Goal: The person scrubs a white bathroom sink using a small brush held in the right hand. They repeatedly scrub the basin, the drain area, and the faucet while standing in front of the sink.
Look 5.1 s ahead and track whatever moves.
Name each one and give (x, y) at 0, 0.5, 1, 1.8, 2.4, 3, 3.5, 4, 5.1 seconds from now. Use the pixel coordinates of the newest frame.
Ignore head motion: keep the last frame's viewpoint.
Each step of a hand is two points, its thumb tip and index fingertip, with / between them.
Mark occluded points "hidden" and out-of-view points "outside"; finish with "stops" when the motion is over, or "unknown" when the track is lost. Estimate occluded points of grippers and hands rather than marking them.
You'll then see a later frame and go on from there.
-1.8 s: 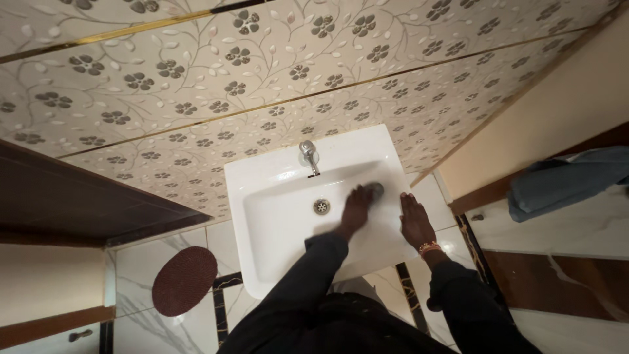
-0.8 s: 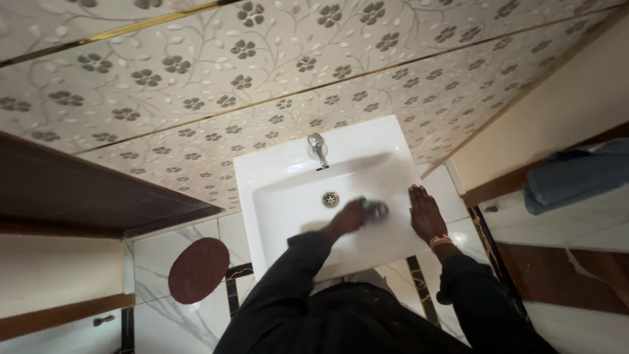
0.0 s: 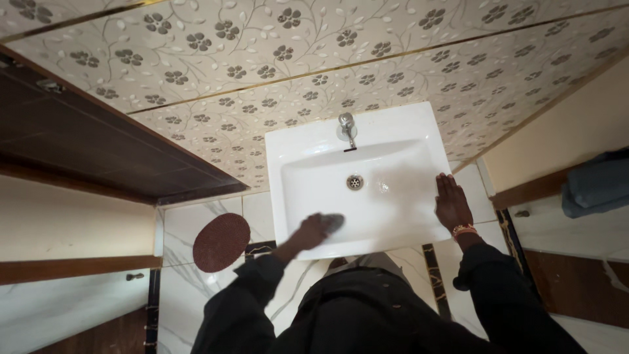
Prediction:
gray oval scrub brush: (331, 223) (385, 228) (287, 198) (327, 131) (267, 141) (308, 137) (274, 161) (281, 216) (349, 229)
left hand: (328, 236)/(332, 216) (383, 238)/(391, 224) (294, 208)/(283, 191) (331, 141)/(323, 120) (279, 148)/(263, 133) (314, 150)/(304, 129) (281, 172)/(268, 155) (289, 228)/(277, 210) (347, 241)/(345, 217)
right hand: (437, 199)/(439, 177) (440, 199)/(441, 178) (437, 197)/(439, 175) (437, 199)/(438, 178) (435, 199)/(437, 178) (441, 199)/(442, 178) (439, 198)/(440, 176) (437, 197)/(439, 176) (393, 206)/(394, 196)

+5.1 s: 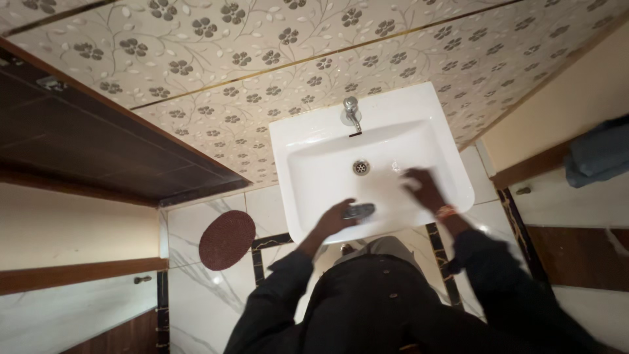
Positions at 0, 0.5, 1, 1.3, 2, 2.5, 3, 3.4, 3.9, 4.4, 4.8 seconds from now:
gray oval scrub brush: (359, 211) (324, 224) (362, 211) (435, 188) (428, 194) (405, 206) (465, 195) (472, 202) (478, 170) (467, 134) (472, 180)
left hand: (358, 223)/(354, 200) (329, 241)/(316, 198) (313, 214)/(299, 201) (318, 214)/(299, 199) (317, 214)/(302, 201) (317, 213)/(303, 200) (315, 215)/(301, 201) (365, 227)/(353, 204) (462, 209)/(445, 186) (487, 201)/(481, 184) (484, 206)/(471, 190)
right hand: (400, 185)/(401, 175) (337, 235)/(345, 222) (364, 218)/(353, 205) (429, 194)/(432, 177) (426, 198)/(428, 193) (403, 221)/(403, 206) (454, 208)/(462, 192) (470, 205)/(481, 191) (487, 169)/(480, 155) (467, 127)/(455, 121) (477, 177)/(462, 172)

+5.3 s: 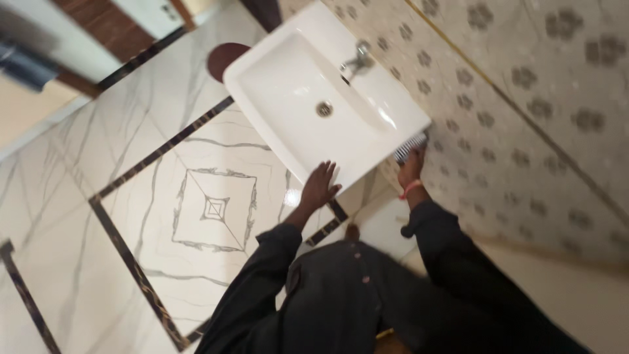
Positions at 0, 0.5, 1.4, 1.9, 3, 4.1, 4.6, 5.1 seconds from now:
gray oval scrub brush: (411, 147) (381, 158) (384, 144) (391, 138) (364, 162) (312, 172) (280, 151) (266, 132)
left hand: (340, 188)/(333, 166) (336, 178)/(325, 162) (338, 185)/(326, 172) (336, 186)/(324, 172) (308, 192)/(296, 171) (303, 163)/(316, 165) (266, 140)/(278, 138) (258, 120)/(266, 118)
right hand: (414, 144)/(422, 136) (381, 158)/(391, 148) (386, 143)/(388, 132) (398, 130)/(387, 130) (371, 150)/(360, 151) (322, 174)/(308, 173) (342, 181)/(334, 190) (341, 177)/(342, 183)

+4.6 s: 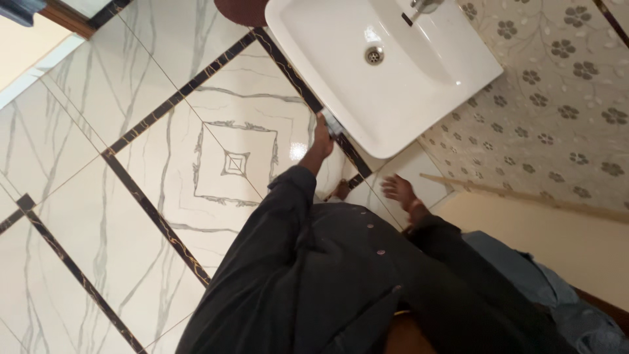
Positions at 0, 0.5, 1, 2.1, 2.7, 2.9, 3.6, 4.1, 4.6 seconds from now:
gray oval scrub brush: (331, 123) (319, 97) (325, 79) outside outside outside outside outside outside
left hand: (319, 108)/(331, 107) (311, 81)/(321, 81) (315, 54)/(329, 58) outside outside outside outside outside outside
right hand: (392, 168)/(379, 175) (386, 160)/(384, 166) (368, 136)/(366, 139) (363, 127)/(362, 132) (339, 106)/(335, 112) (322, 102)/(321, 106) (310, 86)/(310, 89) (307, 88)/(307, 91) (301, 81)/(299, 87)

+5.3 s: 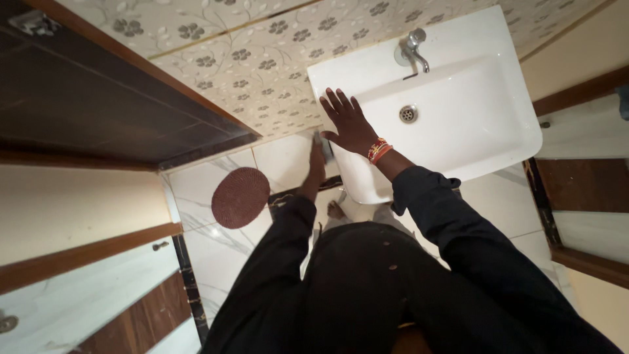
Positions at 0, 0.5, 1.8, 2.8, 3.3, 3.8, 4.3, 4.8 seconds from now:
gray oval scrub brush: (322, 147) (309, 124) (330, 163) (366, 175) (400, 163) (400, 158) (443, 139) (380, 167)
left hand: (318, 133)/(317, 124) (310, 113)/(303, 103) (346, 167)/(328, 155) (367, 183)/(346, 164) (364, 176)/(351, 158) (367, 171)/(347, 156) (366, 171)/(345, 156) (374, 178)/(366, 157)
right hand: (321, 136)/(323, 98) (331, 144)/(333, 108) (386, 150)/(382, 117) (372, 183)/(369, 171) (395, 170)/(399, 154) (391, 158)/(400, 153) (433, 148)/(442, 133) (379, 177)/(378, 161)

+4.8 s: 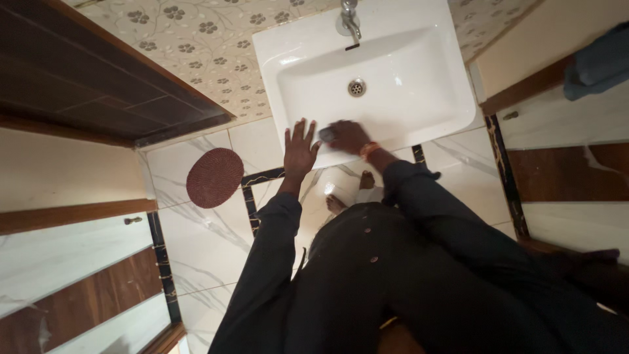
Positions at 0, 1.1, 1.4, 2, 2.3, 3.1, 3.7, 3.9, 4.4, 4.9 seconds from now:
left hand: (320, 143)/(312, 122) (322, 146)/(324, 134) stops
right hand: (328, 144)/(329, 129) (361, 150)/(370, 125) (364, 153)/(373, 128) (395, 164)/(409, 135) (391, 164)/(405, 133) (390, 159)/(402, 130) (389, 158)/(402, 129) (388, 157)/(401, 128) (380, 156)/(390, 128) (374, 146)/(383, 117)

